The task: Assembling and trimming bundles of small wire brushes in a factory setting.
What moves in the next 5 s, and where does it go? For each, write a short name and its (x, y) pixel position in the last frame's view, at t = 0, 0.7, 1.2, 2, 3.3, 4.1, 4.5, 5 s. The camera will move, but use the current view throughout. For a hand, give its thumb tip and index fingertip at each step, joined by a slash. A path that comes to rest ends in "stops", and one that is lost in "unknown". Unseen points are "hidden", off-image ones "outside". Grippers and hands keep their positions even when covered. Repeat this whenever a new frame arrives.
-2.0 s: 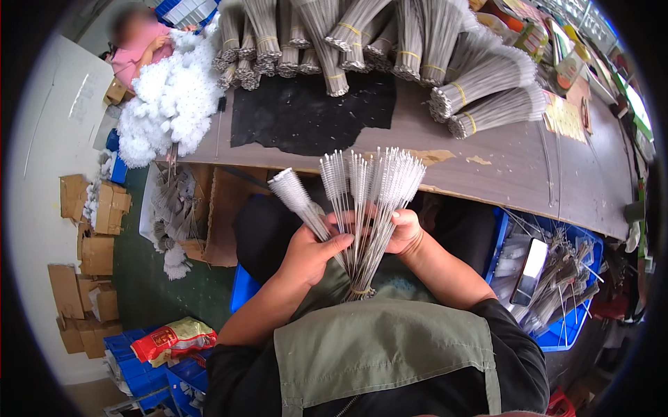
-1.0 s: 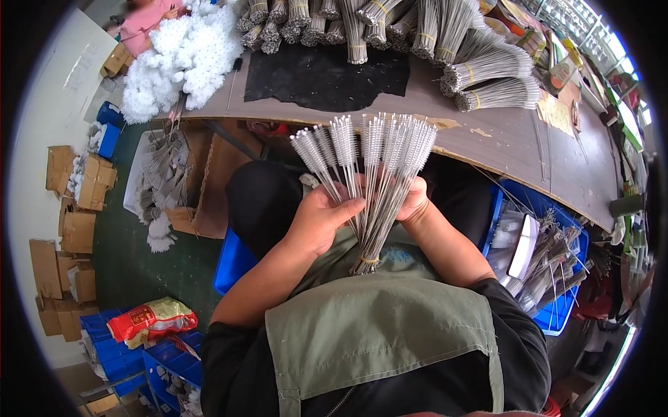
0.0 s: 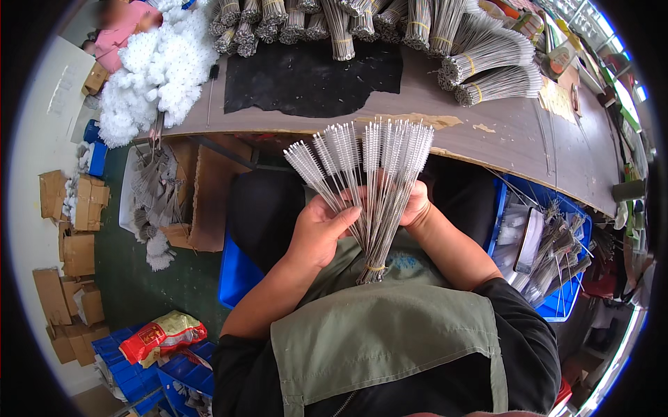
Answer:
banded bundle of white wire brushes: (371, 191) (362, 183) (363, 186) (358, 196) (364, 190) stops
blue-handled thread snips: hidden hidden (433, 238) (328, 124) (332, 177) (349, 195) (347, 189) (345, 189)
left hand: (355, 211)/(357, 190) (340, 198)/(343, 194) (342, 201)/(342, 194) (340, 203)/(338, 197) (343, 203)/(344, 197) (341, 205)/(341, 201) stops
right hand: (411, 183)/(371, 178) (400, 177)/(360, 171) (429, 255)/(425, 259) (322, 150)/(316, 132) (347, 182)/(347, 169) (357, 205)/(359, 222) (359, 203)/(361, 216) (355, 198)/(357, 211)

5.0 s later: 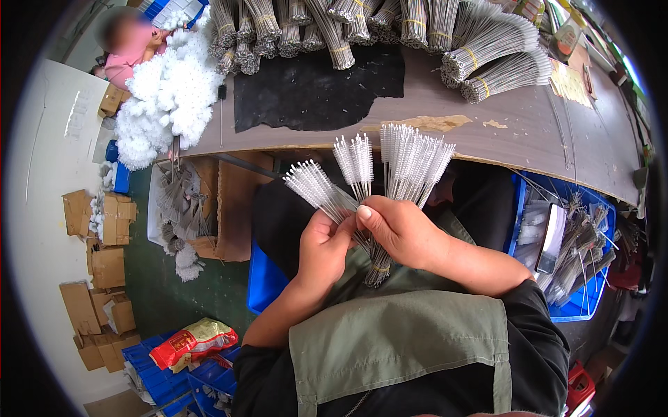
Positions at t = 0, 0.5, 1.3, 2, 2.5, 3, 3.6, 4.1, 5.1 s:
banded bundle of white wire brushes: (376, 195) (376, 194) (371, 194) (376, 202) (376, 202) (376, 202) (386, 206) (380, 189) (279, 275)
blue-handled thread snips: (351, 202) (352, 197) (370, 187) (320, 130) (316, 133) (325, 136) (333, 149) (337, 84) hidden
left hand: (349, 218)/(351, 213) (351, 216)/(353, 215) (356, 211)/(359, 207) (349, 208)/(351, 198) (362, 208)/(352, 205) (350, 201)/(357, 196) (373, 208)/(364, 193) (400, 222)/(405, 206) (293, 274)/(293, 276)
right hand: (360, 212)/(365, 223) (364, 208)/(367, 224) (373, 191)/(375, 208) (339, 153)/(315, 143) (313, 150)/(313, 148) (326, 164)/(320, 151) (330, 177)/(341, 164) (326, 100)/(336, 94) (430, 104)/(428, 109)

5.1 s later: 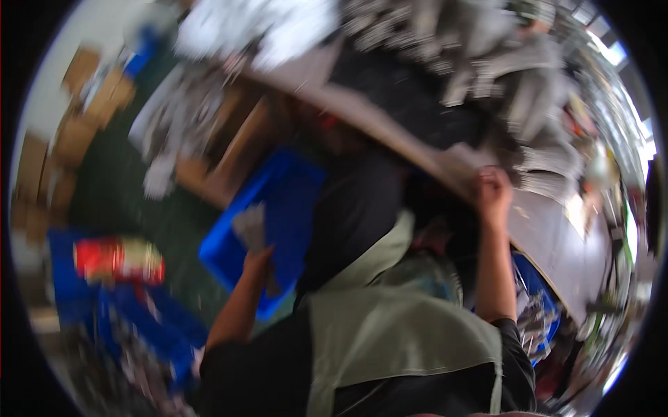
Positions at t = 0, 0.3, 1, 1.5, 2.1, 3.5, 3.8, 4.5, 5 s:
banded bundle of white wire brushes: (256, 242) (278, 280) (260, 250) hidden hidden hidden hidden hidden hidden
banded bundle of white wire brushes: (504, 61) (504, 61) (504, 61) (524, 62) (443, 194) (420, 223) (425, 220) (410, 212) (412, 213)
blue-handled thread snips: hidden hidden (498, 135) (473, 182) (428, 249) (454, 232) (455, 232) (438, 252) (438, 250)
left hand: (271, 248)/(268, 249) (287, 273)/(285, 280) (279, 257)/(264, 252) (262, 220)/(262, 221) (439, 204)/(436, 174) (403, 214)/(411, 211) (399, 208)/(411, 200) (398, 207)/(399, 190) (396, 204)/(401, 191)
right hand: (485, 174)/(481, 176) (487, 168)/(484, 176) (487, 124)/(476, 129) (493, 63)/(495, 75) (406, 260)/(413, 230) (420, 254)/(434, 205) (436, 251)/(439, 217) (449, 255)/(427, 275) unknown

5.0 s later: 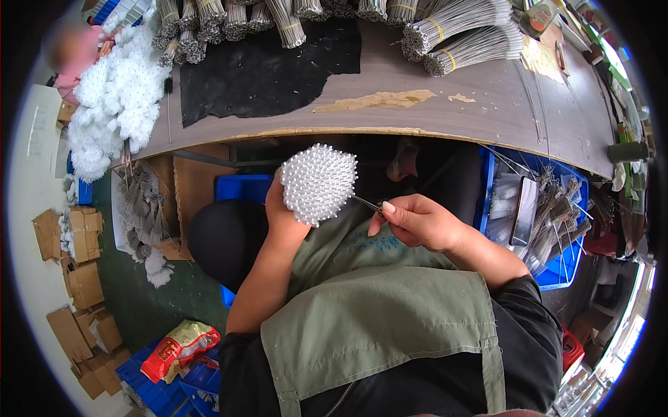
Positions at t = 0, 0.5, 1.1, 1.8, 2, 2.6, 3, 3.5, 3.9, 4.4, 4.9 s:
banded bundle of white wire brushes: (317, 185) (317, 185) (320, 187) (308, 193) (308, 192) (307, 190) (317, 193) (328, 199) (336, 201) stops
blue-handled thread snips: (373, 205) (373, 204) (371, 205) (364, 221) (360, 216) (366, 209) (372, 209) (374, 218) (378, 217) stops
left hand: (307, 179)/(307, 161) (287, 176)/(304, 160) (305, 179)/(309, 167) (309, 184)/(316, 170) (326, 191)/(327, 173) (324, 189)/(326, 167) (322, 185)/(325, 172) (306, 184)/(321, 170) (327, 196)/(322, 175) (331, 203)/(323, 178) (332, 203)/(325, 177)

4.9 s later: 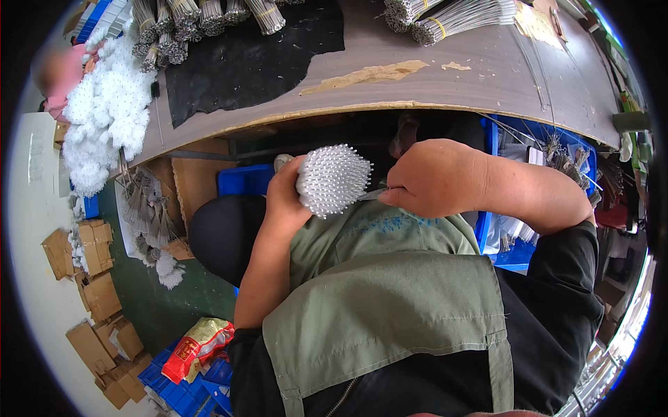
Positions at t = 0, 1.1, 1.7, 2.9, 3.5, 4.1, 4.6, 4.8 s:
banded bundle of white wire brushes: (332, 180) (340, 191) (341, 192) (342, 195) (336, 183) (339, 177) (335, 170) (340, 171)
blue-handled thread snips: (376, 194) (379, 188) (377, 189) (377, 195) (378, 155) (375, 170) (402, 134) (561, 4)
single thin wire brush: hidden hidden hidden hidden hidden hidden (365, 141) (504, 40)
left hand: (330, 187)/(320, 160) (337, 203)/(333, 171) (339, 206)/(336, 173) (331, 205)/(330, 176) (341, 202)/(333, 169) (343, 206)/(333, 174) stops
right hand: (390, 197)/(413, 195) (387, 192)/(395, 207) (382, 193)/(394, 213) (393, 199)/(412, 196) (368, 185)/(367, 173) (376, 179)/(357, 162) (400, 130)/(391, 114) outside/(516, 8)

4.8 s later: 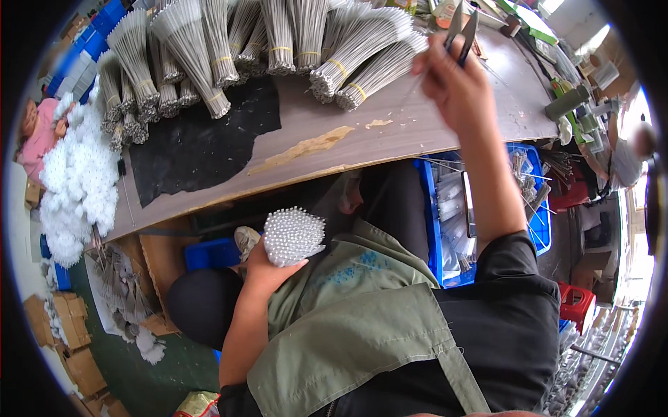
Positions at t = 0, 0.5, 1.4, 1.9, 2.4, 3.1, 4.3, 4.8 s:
banded bundle of white wire brushes: (292, 237) (284, 235) (282, 247) (283, 248) (283, 248) (280, 245) (295, 211) (308, 200)
blue-handled thread snips: (461, 36) (456, 29) (327, 237) (331, 238) (329, 240) (325, 236) (312, 210) (374, 67)
left hand: (303, 264)/(286, 236) (291, 242)/(283, 221) (279, 249)/(271, 230) (280, 247)/(273, 229) (280, 250)/(272, 230) (276, 243)/(265, 225) (303, 234)/(282, 216) (322, 235)/(296, 202)
right hand: (431, 44)/(420, 58) (442, 29)/(442, 33) (343, 239)/(342, 232) (347, 239)/(349, 233) (341, 240)/(357, 235) (345, 238)/(348, 232) (318, 209)/(302, 208) (349, 84)/(353, 92)

